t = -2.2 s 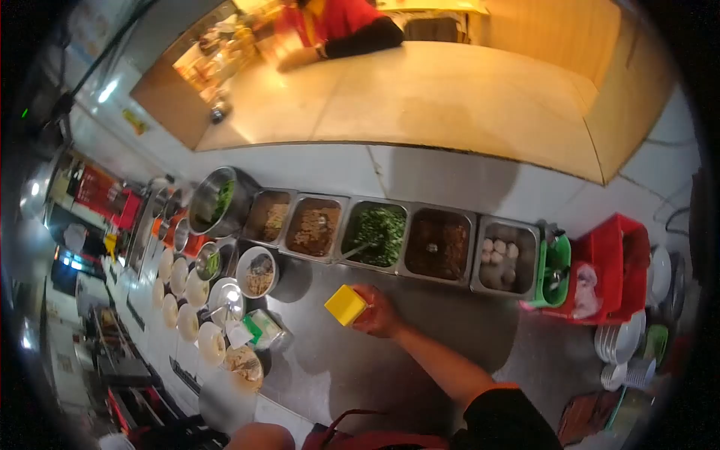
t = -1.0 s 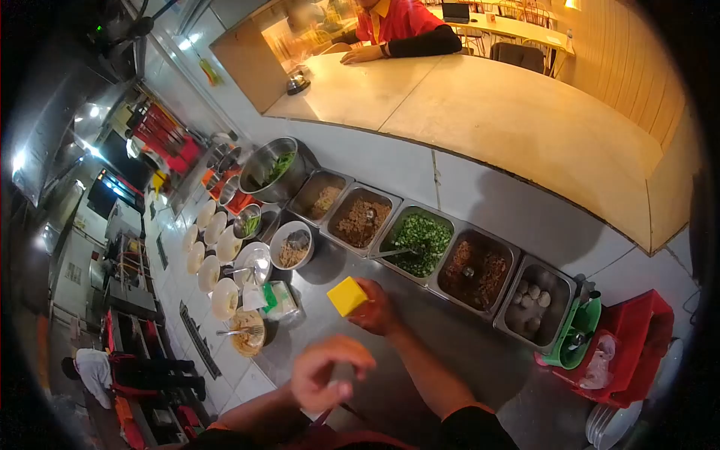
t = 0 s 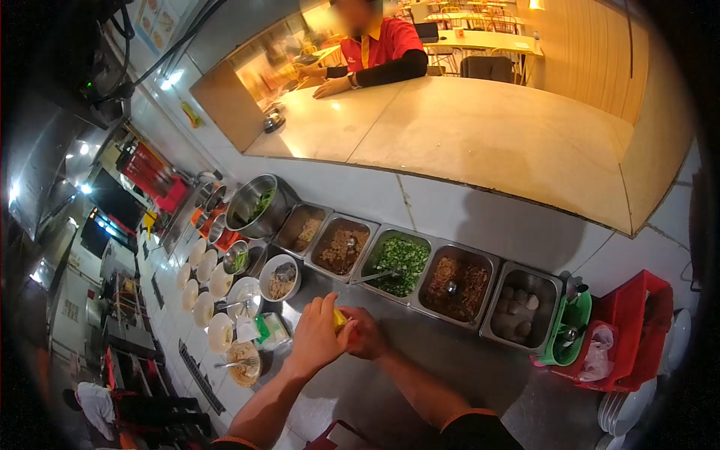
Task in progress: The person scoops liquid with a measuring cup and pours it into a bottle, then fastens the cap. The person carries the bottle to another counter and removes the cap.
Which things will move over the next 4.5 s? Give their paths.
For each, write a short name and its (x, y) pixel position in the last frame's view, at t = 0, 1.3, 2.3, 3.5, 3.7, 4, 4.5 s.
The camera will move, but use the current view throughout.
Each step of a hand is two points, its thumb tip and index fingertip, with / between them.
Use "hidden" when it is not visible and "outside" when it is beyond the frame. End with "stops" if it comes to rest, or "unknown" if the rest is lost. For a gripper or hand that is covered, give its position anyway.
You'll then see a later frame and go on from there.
yellow square bottle cap: (339, 318) (351, 308) (359, 312) stops
left hand: (352, 324)/(334, 296) (306, 301)/(322, 293) (302, 309)/(316, 299) stops
right hand: (335, 341)/(339, 312) (349, 325)/(361, 294) (348, 330)/(356, 302) stops

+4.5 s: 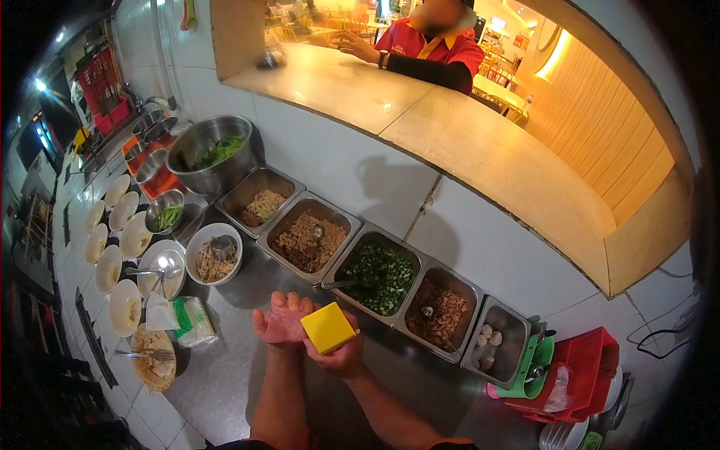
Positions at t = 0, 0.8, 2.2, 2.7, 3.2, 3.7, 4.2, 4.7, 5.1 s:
left hand: (254, 313)/(277, 304) (253, 315)/(277, 306) (253, 316)/(276, 305) (268, 308)/(298, 299) (270, 315)/(301, 306) unknown

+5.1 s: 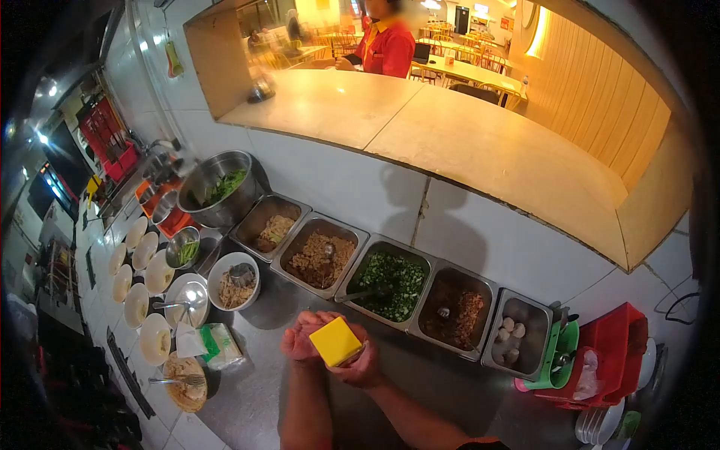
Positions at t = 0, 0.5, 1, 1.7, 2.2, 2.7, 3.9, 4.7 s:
left hand: (285, 333)/(314, 323) (285, 335)/(316, 325) (289, 341)/(321, 322) (326, 381)/(344, 326) (331, 379)/(342, 329) (337, 377)/(339, 327) (323, 370)/(342, 318) (323, 367)/(339, 323)

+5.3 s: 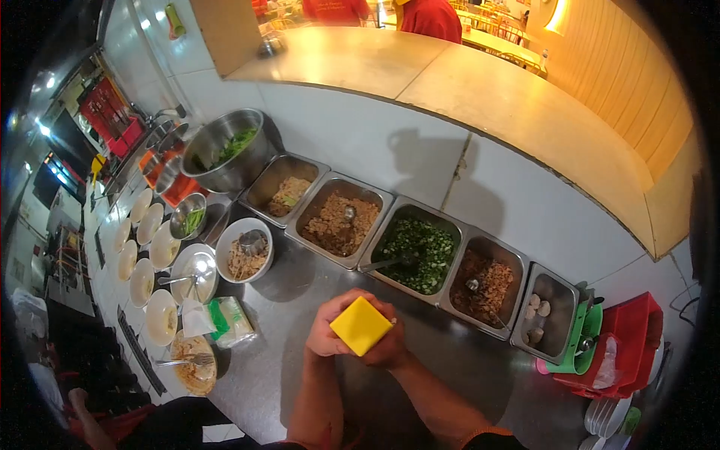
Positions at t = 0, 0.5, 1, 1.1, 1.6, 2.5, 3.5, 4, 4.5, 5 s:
yellow square bottle cap: (361, 325) (353, 338) outside outside outside hidden hidden hidden hidden hidden
left hand: (347, 352)/(372, 297) (379, 353)/(344, 307) outside/(291, 439) outside outside unknown
right hand: (342, 348)/(358, 304) (345, 351)/(352, 320) (321, 440)/(317, 419) (330, 445)/(326, 428) outside unknown

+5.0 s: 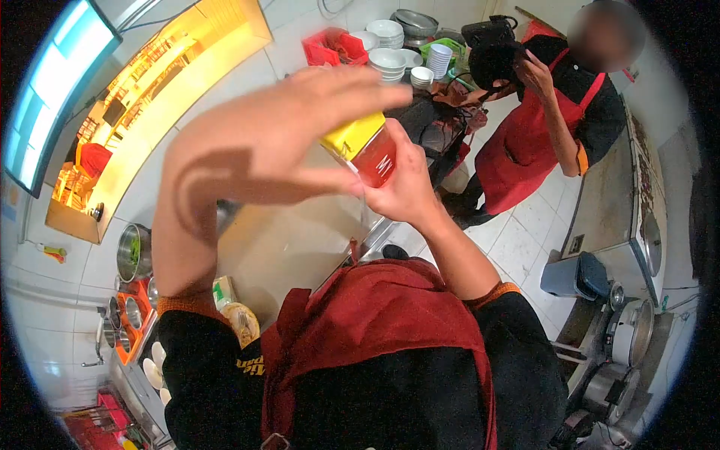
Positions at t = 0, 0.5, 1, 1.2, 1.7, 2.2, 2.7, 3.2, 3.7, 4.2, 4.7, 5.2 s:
clear square bottle of red drink: (372, 157) (390, 137) (447, 136) (466, 82) outside outside outside (295, 192) (108, 240) (32, 229) (23, 210) (27, 146)
yellow square bottle cap: (352, 132) (284, 76) (278, 156) (296, 177) (297, 205) (310, 227) (307, 228) (315, 268) (306, 283) (294, 284) (295, 275) (296, 265)
left hand: (365, 165)/(407, 100) (268, 42)/(271, 44) (258, 143)/(281, 140) (279, 162)/(300, 163) (285, 196)/(303, 195) (306, 220)/(317, 214) (296, 220)/(312, 213) (298, 261)/(315, 253) (289, 277)/(304, 268) (280, 279)/(296, 272) (280, 276)/(296, 269) (281, 264)/(297, 258)
right hand: (349, 175)/(365, 125) (370, 161)/(395, 110) (409, 163)/(429, 98) (437, 114)/(440, 53) outside unknown

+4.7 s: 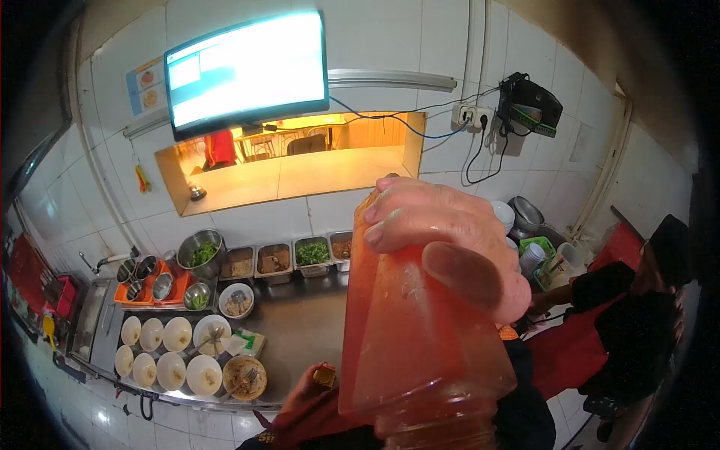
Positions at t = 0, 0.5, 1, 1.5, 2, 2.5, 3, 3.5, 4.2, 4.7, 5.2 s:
clear square bottle of red drink: (419, 332) (428, 300) (444, 284) (457, 297) (454, 323) (451, 343) (457, 355) (462, 360) (457, 362) (458, 334) (423, 310)
yellow square bottle cap: (324, 377) (330, 370) (337, 367) (338, 369) (335, 376) (333, 381) (334, 380) (334, 381) (334, 379) stops
left hand: (312, 370)/(327, 373) (320, 362)/(334, 366) (326, 360)/(340, 364) (328, 362)/(342, 366) (325, 367)/(339, 371) (324, 368)/(339, 372) (326, 368)/(341, 372) (326, 368)/(341, 371) (328, 369)/(342, 373) (329, 365)/(343, 370) (327, 363)/(341, 368)
right hand: (381, 296)/(401, 249) (388, 263)/(407, 219) (402, 242)/(426, 202) (409, 244)/(439, 213) (404, 254)/(439, 230) (400, 262)/(440, 246) (406, 273)/(453, 256) (410, 262)/(461, 256) (463, 328)/(494, 258) (420, 242)/(474, 228) (391, 250)/(411, 218)

